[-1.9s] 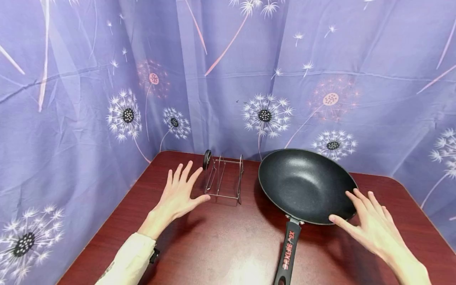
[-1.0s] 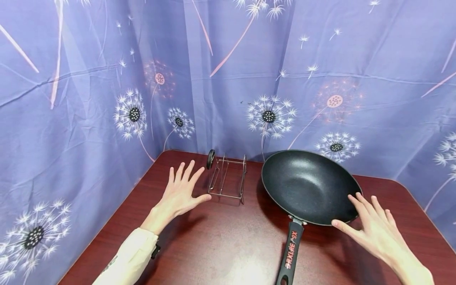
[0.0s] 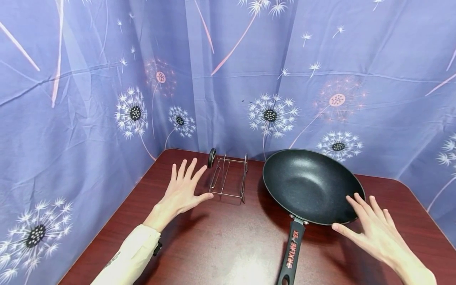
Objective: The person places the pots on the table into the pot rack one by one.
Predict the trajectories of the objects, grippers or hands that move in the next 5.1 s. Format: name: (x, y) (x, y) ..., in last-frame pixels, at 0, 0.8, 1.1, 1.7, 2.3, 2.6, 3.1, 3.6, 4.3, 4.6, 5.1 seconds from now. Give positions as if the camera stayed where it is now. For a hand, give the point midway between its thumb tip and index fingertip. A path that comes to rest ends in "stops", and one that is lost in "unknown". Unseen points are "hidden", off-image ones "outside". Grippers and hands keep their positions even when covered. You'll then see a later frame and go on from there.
left hand: (211, 181) (211, 180) (211, 177) (212, 178) (219, 182) (223, 184) (231, 185) (241, 189) (257, 197) (263, 199) (272, 202)
right hand: (344, 210) (344, 213) (346, 213) (344, 215) (341, 219) (339, 221) (332, 228) (323, 234) (314, 241) (309, 245) (306, 247)

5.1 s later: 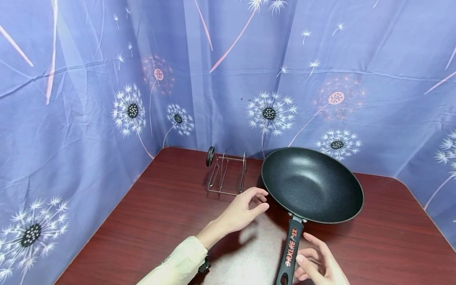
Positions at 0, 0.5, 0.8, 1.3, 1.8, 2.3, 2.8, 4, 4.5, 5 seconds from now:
left hand: (271, 201) (277, 207) (282, 212) (290, 217) (294, 223) (298, 224) (306, 229) (312, 230) (315, 233) (315, 235)
right hand: (304, 246) (301, 247) (300, 247) (298, 245) (298, 247) (298, 245) (293, 245) (288, 252) (295, 250) (296, 254)

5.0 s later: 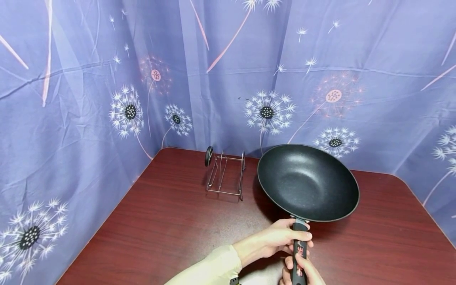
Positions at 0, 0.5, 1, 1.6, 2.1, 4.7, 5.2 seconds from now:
black wok with long handle: (307, 184) (307, 185) (307, 185) (306, 185) (306, 184) (292, 156) (286, 147)
left hand: (314, 233) (313, 234) (312, 234) (312, 233) (314, 233) (309, 221) (306, 218)

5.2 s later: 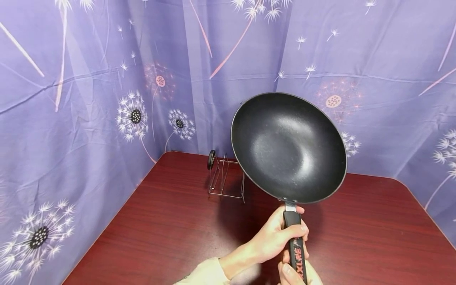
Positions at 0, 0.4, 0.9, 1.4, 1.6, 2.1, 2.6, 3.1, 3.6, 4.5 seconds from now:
black wok with long handle: (287, 150) (280, 143) (259, 132) (245, 132) (245, 131) (240, 127) (230, 125) (221, 123) stops
left hand: (308, 220) (302, 216) (285, 204) (273, 198) (273, 197) (271, 193) (266, 194) (256, 196) stops
right hand: (288, 267) (284, 262) (267, 248) (262, 241) (262, 240) (260, 236) (255, 240) (250, 246) (249, 246) (246, 243)

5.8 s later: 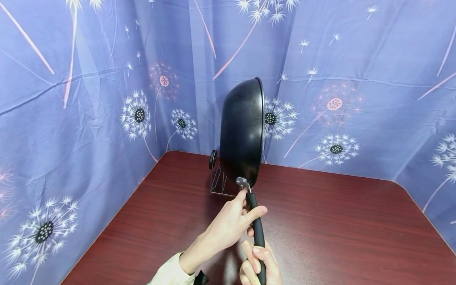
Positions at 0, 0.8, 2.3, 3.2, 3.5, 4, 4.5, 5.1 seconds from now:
black wok with long handle: (242, 135) (250, 143) (255, 153) stops
left hand: (265, 206) (268, 211) (268, 214) (264, 212) (263, 212) (259, 211) (250, 214) (239, 208)
right hand: (253, 244) (256, 246) (257, 245) (249, 245) (249, 244) (261, 245) (290, 239) (309, 231)

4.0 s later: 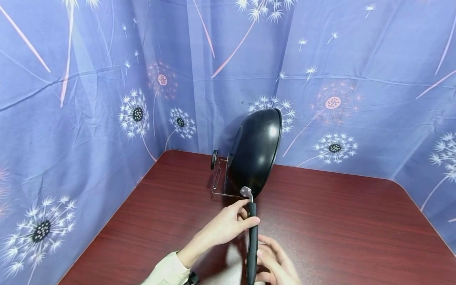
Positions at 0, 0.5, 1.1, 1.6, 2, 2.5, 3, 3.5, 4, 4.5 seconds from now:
left hand: (257, 210) (249, 213) (237, 207) (232, 201) (229, 198) unknown
right hand: (259, 244) (289, 238) (307, 230) (305, 228) (305, 222) (310, 214) (314, 208) stops

